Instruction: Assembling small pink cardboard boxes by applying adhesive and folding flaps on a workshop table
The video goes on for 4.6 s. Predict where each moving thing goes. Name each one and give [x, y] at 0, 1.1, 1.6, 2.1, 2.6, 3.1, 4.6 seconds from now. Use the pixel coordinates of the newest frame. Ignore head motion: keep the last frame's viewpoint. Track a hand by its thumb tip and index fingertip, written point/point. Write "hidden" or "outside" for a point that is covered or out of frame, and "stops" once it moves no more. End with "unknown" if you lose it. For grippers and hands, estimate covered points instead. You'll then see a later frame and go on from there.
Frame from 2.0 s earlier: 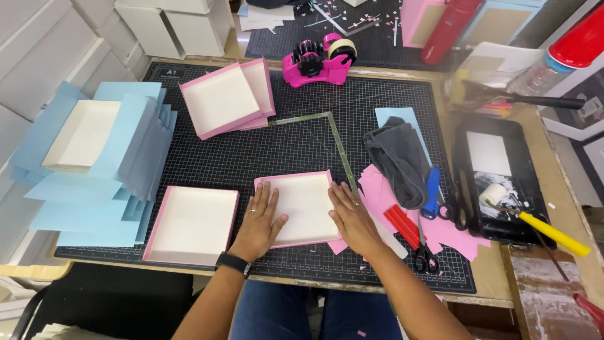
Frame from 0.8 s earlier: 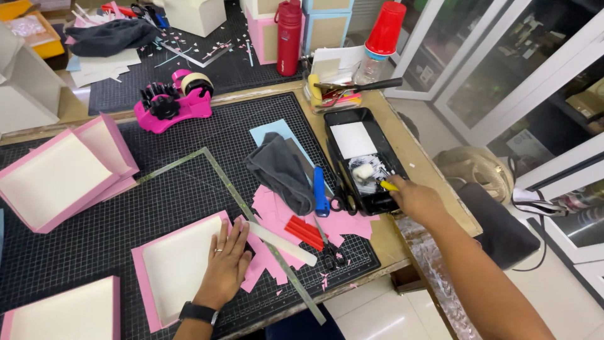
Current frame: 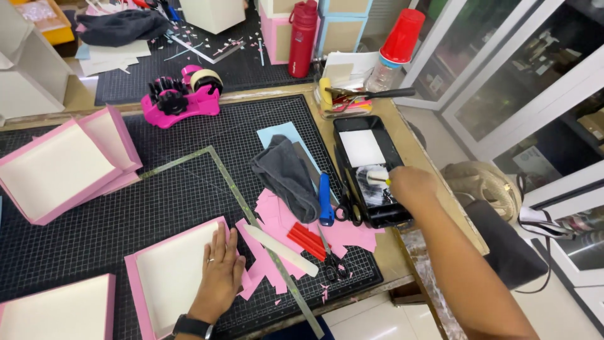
pink cardboard box tray: [179, 280] [188, 281] stops
yellow-handled glue roller: [391, 182] [239, 280] [241, 274] [228, 256] [229, 239] [233, 275] [248, 277]
left hand: [241, 259]/[233, 228] [199, 203]/[213, 199] [184, 200]/[201, 199] [184, 199]/[199, 195] [184, 197]/[190, 200] [179, 200]/[189, 196] [184, 200]/[195, 192]
right hand: [403, 183]/[396, 185] [261, 295]/[246, 270] [261, 288]/[248, 264] [244, 261]/[234, 243] [245, 250]/[237, 230] [253, 289]/[241, 263] [265, 290]/[253, 266]

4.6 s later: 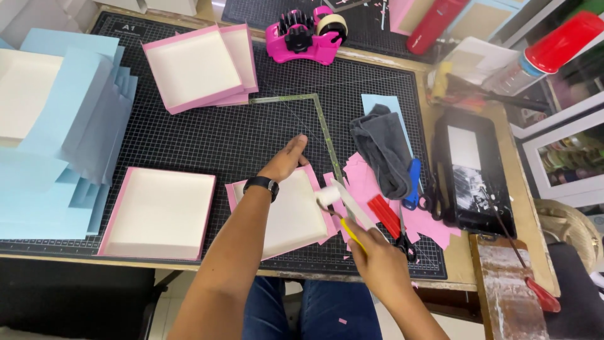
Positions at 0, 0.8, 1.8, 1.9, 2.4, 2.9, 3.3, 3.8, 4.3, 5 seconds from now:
pink cardboard box tray: [285, 212] [285, 212] [286, 212] [286, 212] [279, 211] [275, 215] [275, 217] [270, 213] [270, 215] [271, 207]
yellow-handled glue roller: [346, 227] [371, 258] [396, 257] [445, 241] [474, 212] stops
white bone folder: [356, 210] [356, 210] [356, 210] [356, 210] [356, 210] [356, 210] [364, 215] [362, 232] [341, 260] [389, 233]
left hand: [304, 136]/[301, 133] [306, 137]/[311, 163] [303, 136]/[304, 130] [300, 146]/[296, 130] [315, 211]/[294, 202] [313, 255]/[309, 224] [289, 274]/[284, 226] [316, 235]/[308, 218] [309, 204]/[305, 212] [309, 238]/[308, 221]
right hand: [353, 244]/[346, 219] [380, 277]/[369, 251] [403, 276]/[397, 248] [445, 259]/[451, 232] [467, 221]/[480, 209] [395, 197]/[396, 186] [357, 220]/[363, 212] [365, 237]/[358, 230] [350, 264]/[336, 241] [387, 242]/[389, 223]

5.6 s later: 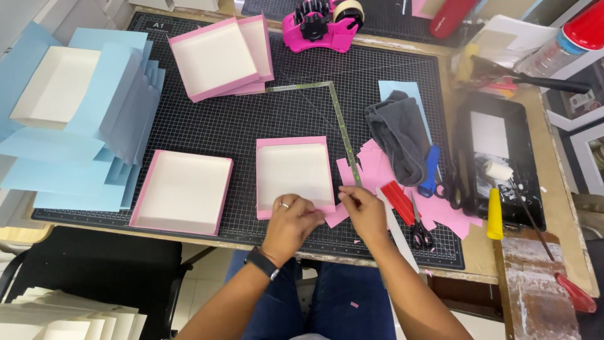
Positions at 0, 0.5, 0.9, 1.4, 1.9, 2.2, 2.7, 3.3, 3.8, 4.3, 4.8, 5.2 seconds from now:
dark grey cloth: [397, 136] [397, 136] [398, 132] [401, 153] [401, 150] [398, 160] stops
left hand: [323, 220]/[322, 218] [345, 186]/[335, 165] [410, 154]/[416, 151] [427, 179]/[420, 178] [374, 230]/[373, 224] [303, 226]/[305, 223] [311, 217]/[306, 220] [314, 217]/[310, 213] [301, 217]/[298, 211] [287, 219]/[283, 212] [273, 221]/[269, 213] [265, 220]/[259, 215]
right hand: [338, 195]/[337, 189] [393, 166]/[408, 153] [406, 160]/[415, 164] [436, 160]/[435, 155] [433, 153]/[426, 154] [361, 196]/[371, 193] [326, 220]/[314, 216] [322, 215]/[316, 214] [307, 219]/[306, 217] [289, 217]/[289, 216] [276, 219]/[276, 216] [298, 216]/[298, 204]

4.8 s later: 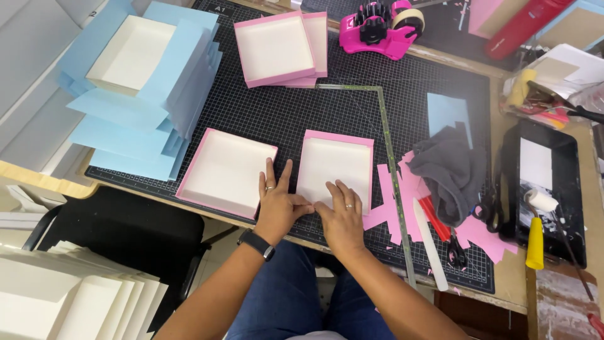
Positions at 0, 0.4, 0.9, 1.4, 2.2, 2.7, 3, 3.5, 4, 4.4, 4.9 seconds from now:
pink cardboard box tray: [335, 172] [335, 171] [333, 170] [334, 169] [326, 159] [322, 160] [323, 159] [322, 157] [342, 169] [344, 168] [345, 164]
white bone folder: [430, 246] [430, 246] [430, 246] [419, 208] [420, 222] [373, 189] [325, 220] [398, 181] [361, 187] [359, 180] [360, 177]
left hand: [314, 210]/[310, 202] [306, 208]/[301, 202] [310, 208]/[298, 202] [318, 178]/[300, 149] [311, 167]/[305, 159] [307, 172]/[296, 165] [306, 170]/[299, 166] [306, 171]/[295, 163] [315, 199]/[309, 179] [316, 198]/[311, 174] [315, 191]/[308, 162]
right hand: [318, 209]/[318, 206] [341, 209]/[343, 198] [360, 211]/[368, 209] [408, 198]/[412, 195] [425, 236]/[433, 233] [381, 209]/[379, 183] [338, 242]/[327, 213] [399, 200]/[395, 192] [366, 201]/[362, 186] [362, 192]/[359, 177] [361, 189]/[356, 175]

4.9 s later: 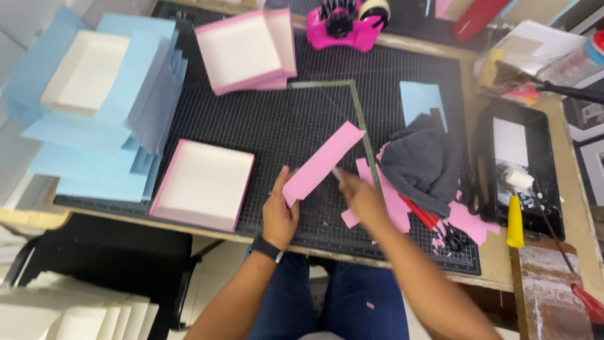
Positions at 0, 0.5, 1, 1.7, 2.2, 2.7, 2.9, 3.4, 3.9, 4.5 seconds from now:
white bone folder: [339, 176] [305, 214] [314, 200] [300, 217] [298, 217] [332, 182] [301, 215] [333, 182] [338, 173] [339, 171]
left hand: [293, 196]/[283, 167] [292, 198]/[279, 173] [302, 195]/[295, 168] [300, 197]/[295, 164] [301, 200]/[295, 168] [301, 197]/[293, 165] [300, 198]/[294, 164] [297, 200]/[291, 168] [303, 200]/[298, 173] [305, 200]/[300, 169]
right hand: [339, 189]/[334, 175] [307, 226]/[299, 209] [319, 216]/[317, 197] [305, 231]/[309, 232] [303, 232]/[304, 229] [336, 195]/[333, 180] [308, 232]/[304, 223] [336, 196]/[337, 180] [341, 187]/[341, 173] [345, 186]/[342, 174]

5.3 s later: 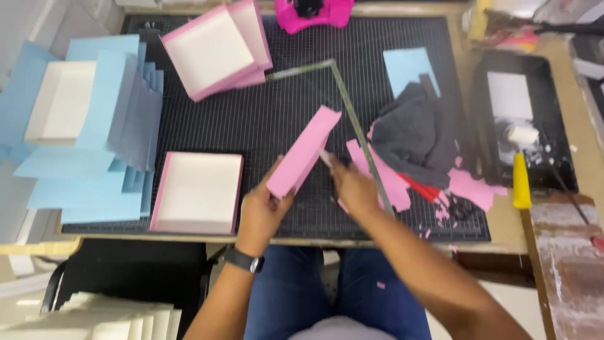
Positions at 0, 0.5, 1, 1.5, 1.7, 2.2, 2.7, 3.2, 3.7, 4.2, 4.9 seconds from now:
pink cardboard box tray: [303, 153] [304, 155] [304, 156] [305, 154] [304, 155] [306, 156] [304, 169] [300, 176] [300, 177] [300, 177] [305, 188]
white bone folder: [327, 160] [299, 209] [328, 161] [305, 199] [319, 177] [327, 159] [357, 202] [355, 173] [356, 149] [352, 160] [335, 148]
left hand: [293, 192]/[281, 158] [292, 196]/[282, 166] [295, 194]/[282, 160] [292, 194]/[282, 164] [295, 194]/[283, 159] [295, 195]/[283, 163] [298, 185]/[294, 194] [315, 206]/[318, 185] [316, 207]/[316, 186] [315, 208]/[317, 186] [332, 211]/[332, 188]
right hand: [333, 174]/[330, 157] [308, 223]/[306, 216] [334, 174]/[330, 160] [310, 213]/[305, 202] [325, 190]/[322, 176] [330, 173]/[328, 159] [368, 216]/[358, 195] [367, 182]/[361, 178] [365, 158]/[360, 151] [348, 175]/[349, 158] [357, 166]/[342, 144]

